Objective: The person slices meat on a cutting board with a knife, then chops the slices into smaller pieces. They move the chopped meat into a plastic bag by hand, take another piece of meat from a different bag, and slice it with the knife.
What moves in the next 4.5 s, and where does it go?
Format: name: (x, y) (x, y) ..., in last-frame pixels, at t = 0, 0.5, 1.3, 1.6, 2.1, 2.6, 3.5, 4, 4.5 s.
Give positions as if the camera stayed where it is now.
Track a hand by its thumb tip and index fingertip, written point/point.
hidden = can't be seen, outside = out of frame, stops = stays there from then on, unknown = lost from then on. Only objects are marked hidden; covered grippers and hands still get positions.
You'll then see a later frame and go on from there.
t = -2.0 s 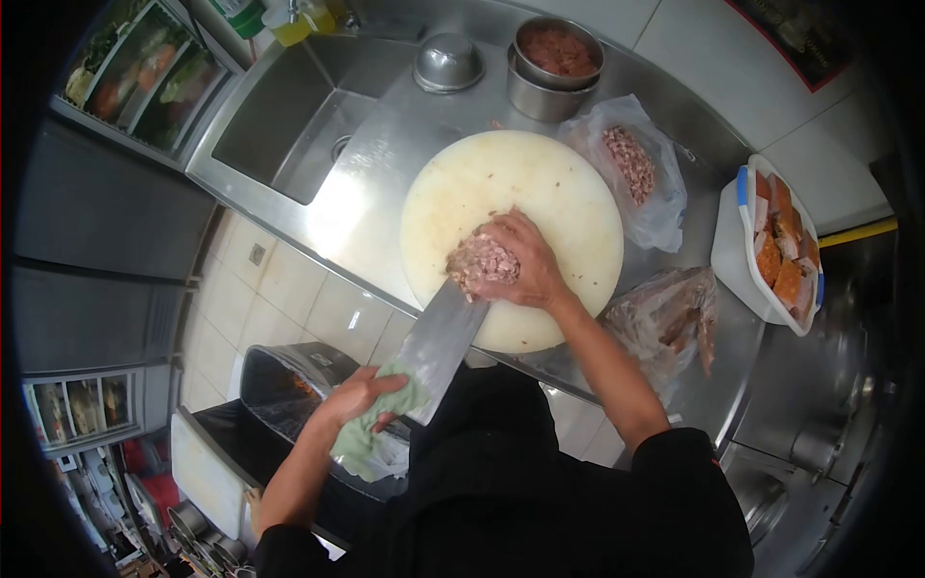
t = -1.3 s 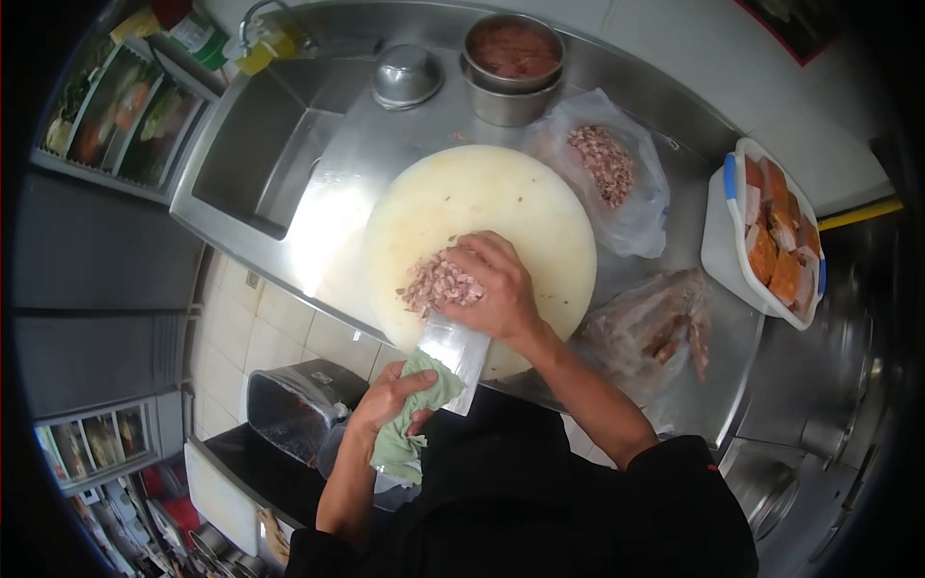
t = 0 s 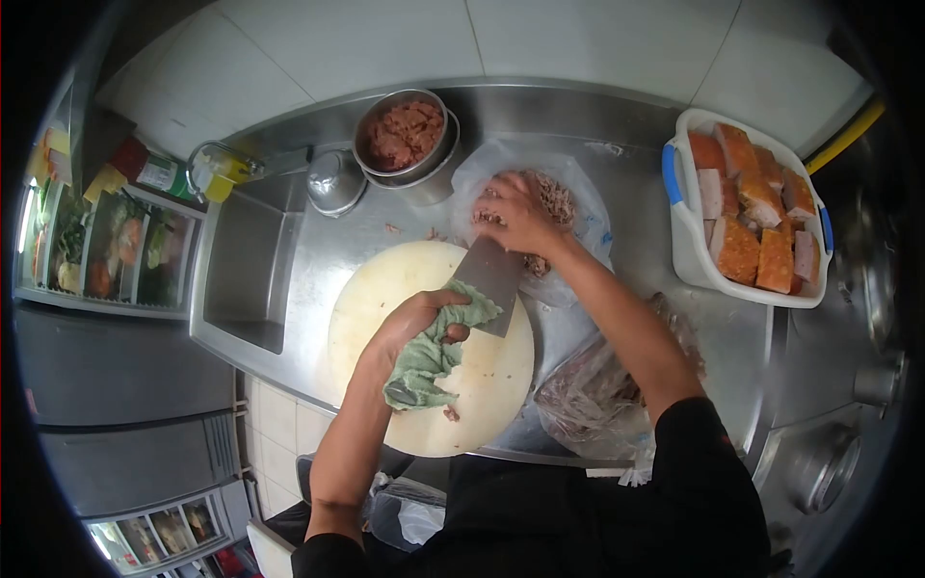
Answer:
steel cleaver: (487, 285) (353, 363) (354, 374) (362, 340) (366, 409) (375, 436) (368, 434) (417, 428) (474, 299)
green cloth: (434, 351) (346, 464) (344, 423) (351, 379) (349, 478) (370, 507) (377, 505) (417, 490) (453, 395)
pile of chopped meat: hidden (392, 385) (410, 402) (419, 393) (429, 384) (415, 392) (421, 391) (425, 382) (491, 203)
left hand: (464, 294)/(476, 298) (349, 420)/(354, 422) (346, 429)/(336, 421) (349, 392)/(341, 386) (355, 465)/(353, 463) (371, 482)/(381, 485) (372, 474)/(383, 480) (423, 458)/(431, 466) (463, 352)/(473, 363)
right hand: (481, 223)/(480, 200) (518, 161)/(528, 162) (411, 405)/(402, 390) (435, 399)/(428, 388) (451, 324)/(433, 311) (393, 393)/(392, 372) (407, 406)/(417, 357) (398, 390)/(404, 364) (495, 190)/(500, 177)

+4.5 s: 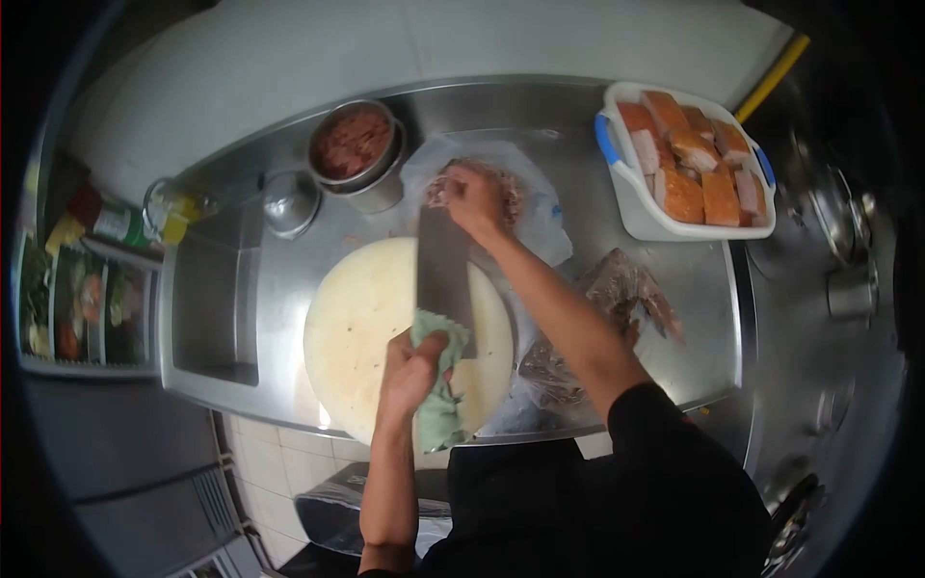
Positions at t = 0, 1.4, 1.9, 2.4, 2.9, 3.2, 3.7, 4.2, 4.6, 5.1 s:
steel cleaver: (444, 277) (360, 379) (359, 377) (357, 388) (347, 403) stops
green cloth: (441, 376) (362, 462) (362, 455) (366, 467) (366, 481) stops
long piece of cooked meat: hidden (604, 335) (652, 371) (486, 356) (439, 371) stops
small strip of cooked meat: (659, 308) (659, 308) (659, 308) (659, 308) (648, 291) (642, 299) (646, 327) (596, 307) (585, 274) (586, 289)
left hand: (442, 331)/(453, 340) (365, 422)/(365, 422) (363, 422)/(365, 424) (365, 432)/(370, 435) (361, 445)/(365, 449) (358, 445)/(363, 449) (359, 445)/(364, 449) (359, 443)/(363, 447) (360, 446)/(364, 450) (361, 448)/(363, 455)
right hand: (445, 182)/(448, 170) (582, 351)/(583, 341) (651, 380)/(644, 378) (526, 400)/(524, 367) (649, 301)/(655, 285) (644, 322)/(659, 294) (640, 363)/(657, 330) (526, 334)/(576, 286) (559, 297)/(600, 258) (566, 326)/(605, 271)

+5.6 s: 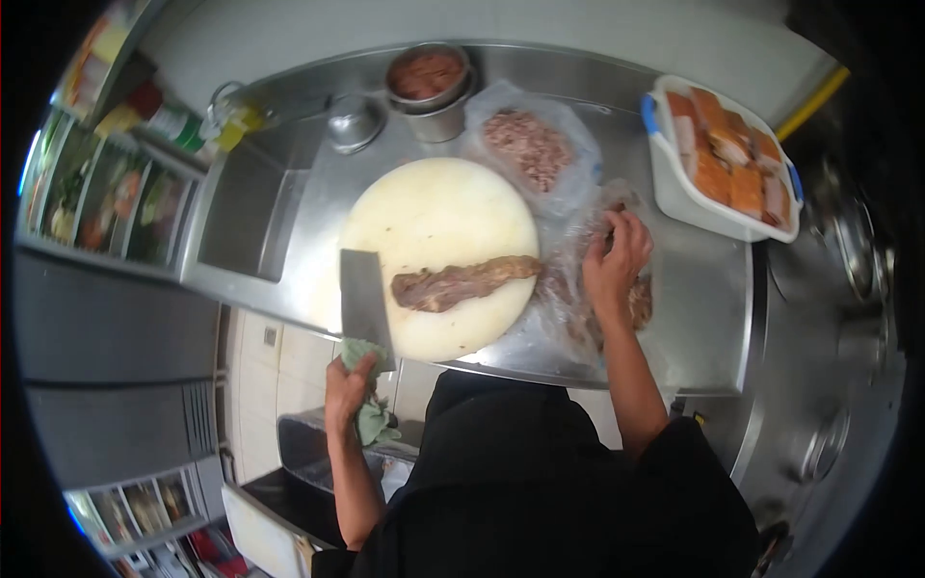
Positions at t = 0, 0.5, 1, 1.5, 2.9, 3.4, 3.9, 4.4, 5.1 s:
steel cleaver: (364, 305) (366, 320) (364, 320) (363, 318) (375, 311) (367, 322) (365, 325) (376, 314) (393, 316)
green cloth: (369, 390) (377, 404) (379, 407) (379, 407) (379, 396) (379, 407) (385, 410) (375, 382) (377, 388)
long piece of cooked meat: (462, 283) (466, 282) (461, 281) (455, 273) (447, 272) (449, 269) (443, 244) (450, 256) (455, 254)
left hand: (369, 352)/(372, 356) (372, 365)/(376, 370) (369, 363)/(371, 367) (369, 365)/(374, 371) (372, 365)/(368, 373) (370, 367)/(371, 374) (371, 372)/(376, 376) (377, 368)/(370, 376) (383, 386)/(367, 391)
right hand: (592, 238)/(614, 207) (441, 307)/(417, 287) (427, 329)/(401, 302) (433, 281)/(422, 272) (423, 328)/(409, 302) (452, 296)/(422, 282) (438, 205)/(434, 210) (419, 294)/(418, 283) (422, 295)/(414, 282)

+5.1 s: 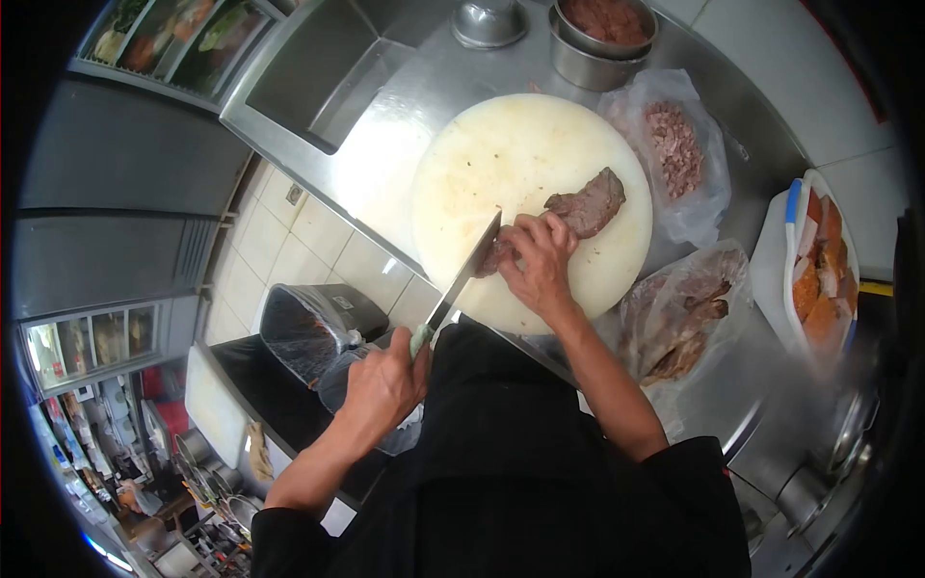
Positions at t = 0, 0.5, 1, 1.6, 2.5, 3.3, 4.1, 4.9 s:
steel cleaver: (470, 267) (483, 249) (505, 155) (489, 252) (520, 160) (505, 233) (514, 216) (441, 236)
green cloth: (419, 342) (438, 320) (463, 225) (442, 330) (479, 233) (466, 301) (474, 287) (441, 307)
long piece of cooked meat: (556, 221) (561, 222) (560, 220) (565, 218) (568, 216) (571, 214) (573, 215) (588, 205)
left hand: (428, 342)/(407, 341) (443, 324)/(428, 327) (478, 227)/(455, 234) (453, 326)/(433, 326) (492, 231)/(470, 238) (474, 301)/(458, 293) (480, 288)/(465, 285) (445, 337)/(423, 312)
right hand: (505, 250)/(503, 232) (508, 259)/(507, 240) (512, 252)/(518, 233) (506, 255)/(512, 231) (514, 255)/(517, 234) (513, 252)/(519, 230) (519, 248)/(525, 234) (563, 242)/(551, 205)

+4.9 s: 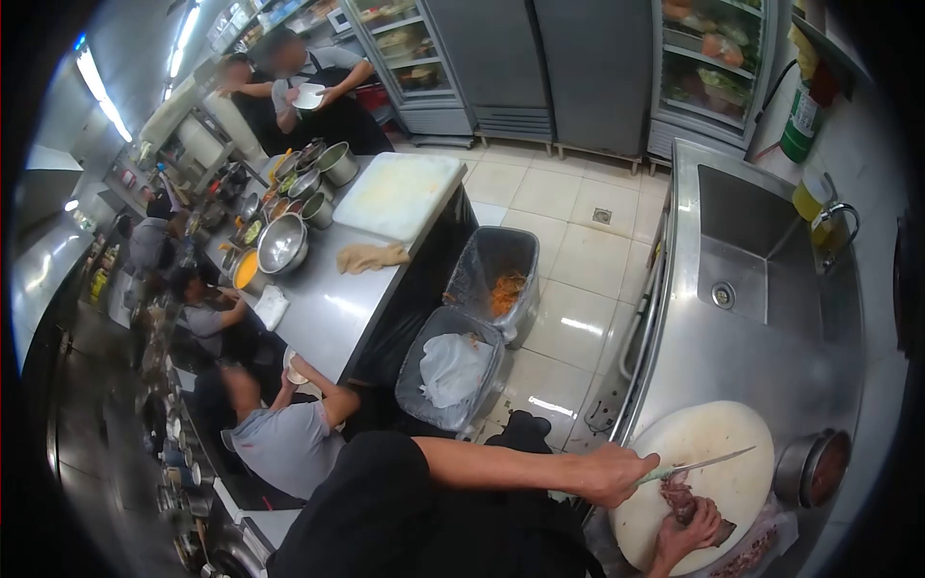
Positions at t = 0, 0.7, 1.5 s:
steel cleaver: (704, 462) (713, 464) (711, 496)
green cloth: (649, 475) (658, 476) (647, 495)
left hand: (626, 485)/(639, 461) (644, 484)/(648, 467) (632, 502)/(639, 484)
right hand: (675, 517)/(701, 499) (663, 500)/(686, 489) (670, 497)/(688, 495)

